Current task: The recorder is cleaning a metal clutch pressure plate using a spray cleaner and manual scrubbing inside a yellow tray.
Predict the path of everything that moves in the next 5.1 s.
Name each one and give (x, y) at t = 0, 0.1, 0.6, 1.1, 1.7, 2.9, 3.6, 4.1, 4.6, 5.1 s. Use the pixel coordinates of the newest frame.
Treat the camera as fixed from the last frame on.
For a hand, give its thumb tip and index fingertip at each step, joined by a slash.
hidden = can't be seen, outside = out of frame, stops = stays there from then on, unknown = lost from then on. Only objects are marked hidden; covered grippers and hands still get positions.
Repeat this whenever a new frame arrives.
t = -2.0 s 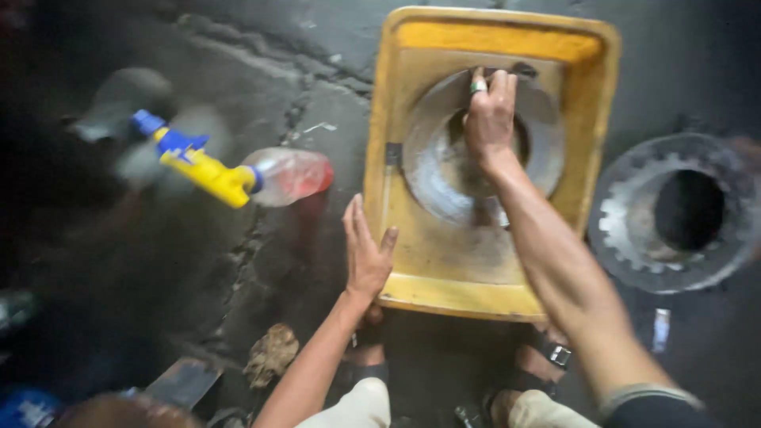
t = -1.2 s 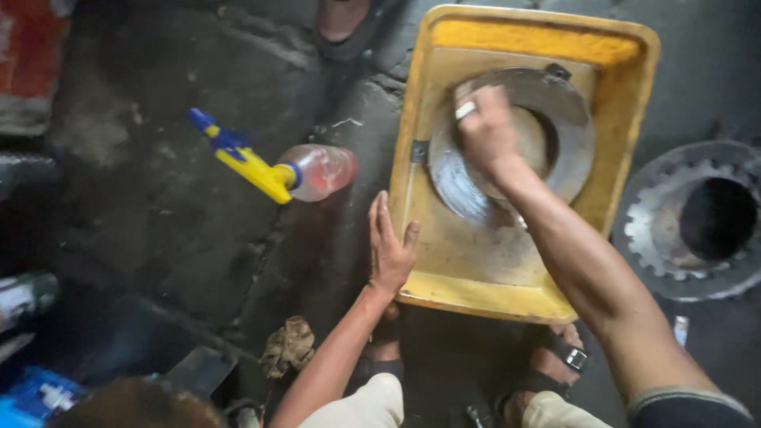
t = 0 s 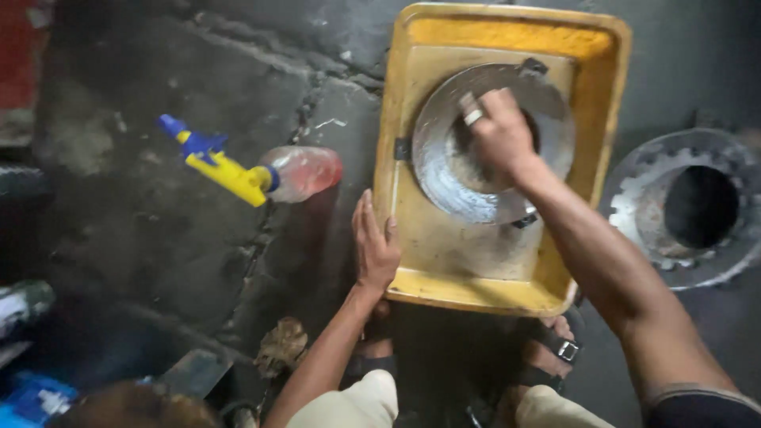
dark piece of sandpaper: (468, 107) (456, 133) (460, 130) (459, 126) (452, 138) (469, 117) (438, 135) (558, 144) (667, 173) (677, 175)
left hand: (394, 219)/(367, 193) (394, 217)/(367, 192) (394, 217)/(369, 191) (392, 216)/(367, 191) (393, 217)/(369, 192) (395, 217)/(371, 191) (394, 216)/(371, 190) (379, 212)/(358, 181) (382, 214)/(376, 205) (396, 177)/(380, 184)
right hand: (466, 136)/(455, 117) (467, 146)/(458, 129) (469, 139)/(461, 117) (468, 134)/(459, 114) (465, 129)/(458, 118) (463, 130)/(454, 122) (457, 130)/(448, 117) (577, 154)/(551, 140) (682, 172)/(668, 165) (696, 192)/(686, 187)

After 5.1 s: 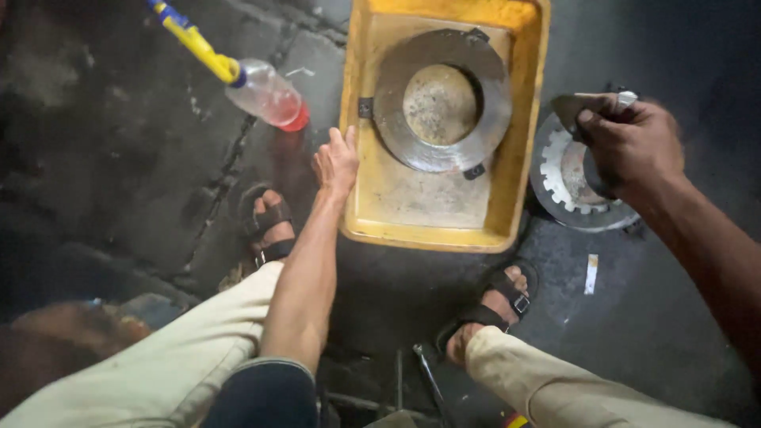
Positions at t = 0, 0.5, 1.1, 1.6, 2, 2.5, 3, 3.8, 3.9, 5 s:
yellow plastic tray: (442, 119) (429, 163) (427, 161) (428, 178) (434, 153) (428, 174) (426, 194) (447, 189) stops
smooth metal clutch pressure plate: (441, 102) (423, 150) (421, 149) (421, 165) (419, 145) (402, 164) (400, 187) (421, 186) stops
spray bottle with yellow and blue nozzle: (247, 81) (247, 81) (247, 81) (247, 81) (247, 81) (247, 81) (247, 81) (278, 81) (277, 82) (226, 33)
dark piece of sandpaper: (575, 111) (538, 110) (613, 195) (498, 240) (512, 218) (531, 176) (500, 137) (422, 130) (423, 133) (408, 128)
left hand: (355, 133)/(341, 142) (368, 230)/(362, 238) (381, 75)/(367, 37) (375, 68)/(367, 56) (355, 69)/(345, 59) (324, 115)/(308, 112) (313, 163)/(298, 167) (300, 106)/(302, 88) (294, 106)/(301, 88) (261, 28)/(242, 1)
right hand: (588, 122)/(584, 121) (543, 110)/(533, 101) (615, 202)/(612, 185) (503, 259)/(492, 226) (513, 242)/(502, 211) (540, 200)/(522, 164) (511, 135)/(500, 122) (420, 143)/(419, 127) (419, 146)/(418, 127) (409, 142)/(399, 125)

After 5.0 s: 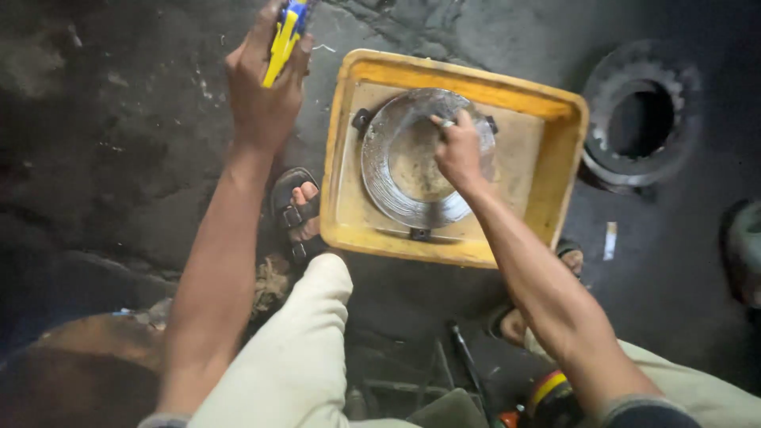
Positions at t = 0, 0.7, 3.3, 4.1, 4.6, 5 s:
spray bottle with yellow and blue nozzle: (283, 50) (264, 118) (441, 256) (458, 233) (467, 226) (457, 237)
dark piece of sandpaper: (445, 121) (566, 203) hidden (530, 156) (511, 140) (536, 137)
left hand: (312, 34)/(293, 4) (250, 50)/(244, 47) (475, 231)/(453, 230) (483, 200)/(461, 208) (493, 203)/(471, 200) (478, 202)/(463, 200)
right hand: (445, 136)/(435, 117) (558, 207)/(563, 201) unknown

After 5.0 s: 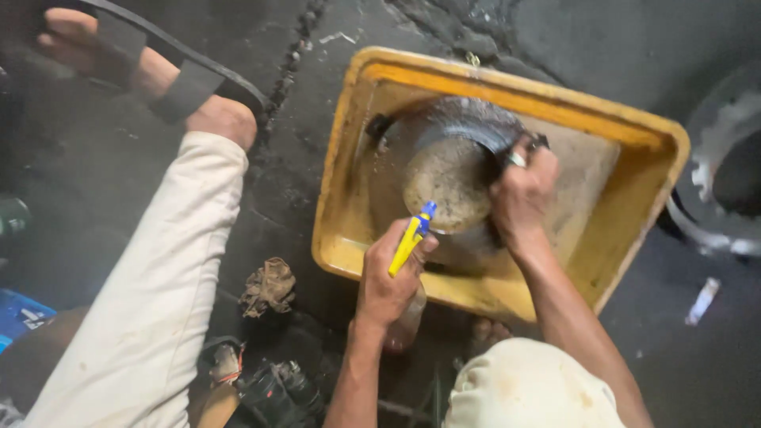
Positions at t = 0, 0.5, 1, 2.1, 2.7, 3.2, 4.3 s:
yellow plastic tray: (493, 188) (493, 188) (493, 188) (405, 209) (476, 188) stops
smooth metal clutch pressure plate: (452, 180) (452, 180) (452, 180) (385, 210) (456, 185) stops
spray bottle with yellow and blue nozzle: (407, 271) (358, 283) (163, 242) (206, 162) (239, 153) (275, 143) (275, 143)
dark piece of sandpaper: (523, 145) (464, 115) (465, 122) (466, 164) (479, 144) (490, 129) (481, 105)
left hand: (432, 236)/(420, 226) (380, 269)/(384, 240) outside (169, 189)/(139, 178) (201, 251)/(192, 226) (325, 215)/(314, 210) (340, 196)/(348, 195)
right hand: (495, 150)/(497, 140) (468, 141)/(469, 130) (451, 144)/(449, 125) (471, 159)/(474, 149) (565, 143)/(561, 139) (492, 150)/(483, 126) (458, 142)/(449, 131)

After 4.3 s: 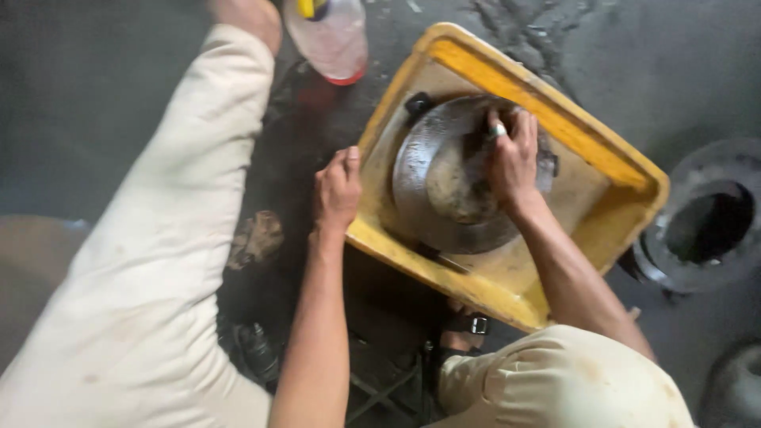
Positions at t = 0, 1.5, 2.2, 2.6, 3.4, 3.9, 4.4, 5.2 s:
dark piece of sandpaper: (503, 117) (532, 143) (530, 164) (537, 161) (551, 178) (525, 209) (526, 180) (509, 184)
right hand: (470, 142)/(466, 129) (513, 162)/(519, 136) (530, 184)/(524, 160) (542, 181)/(530, 162) (550, 199)/(544, 178) (528, 212)/(524, 187) (524, 197)/(522, 169) (517, 201)/(515, 173)

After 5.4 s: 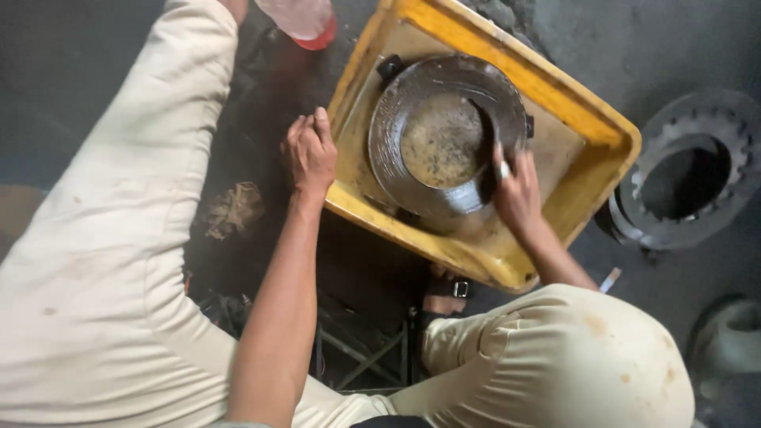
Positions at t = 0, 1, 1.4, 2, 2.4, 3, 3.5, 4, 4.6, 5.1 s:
dark piece of sandpaper: (496, 157) (508, 127) (516, 132) (487, 189) (515, 155) (503, 176) (509, 166) (494, 193) (514, 173) (520, 170)
right hand: (505, 164)/(499, 137) (503, 150)/(499, 125) (507, 161)/(501, 143) (489, 198)/(479, 182) (500, 179)/(501, 171) (506, 177)/(496, 162) (494, 189)/(496, 181) (492, 191)/(489, 188) (519, 176)/(503, 162) (512, 190)/(506, 175)

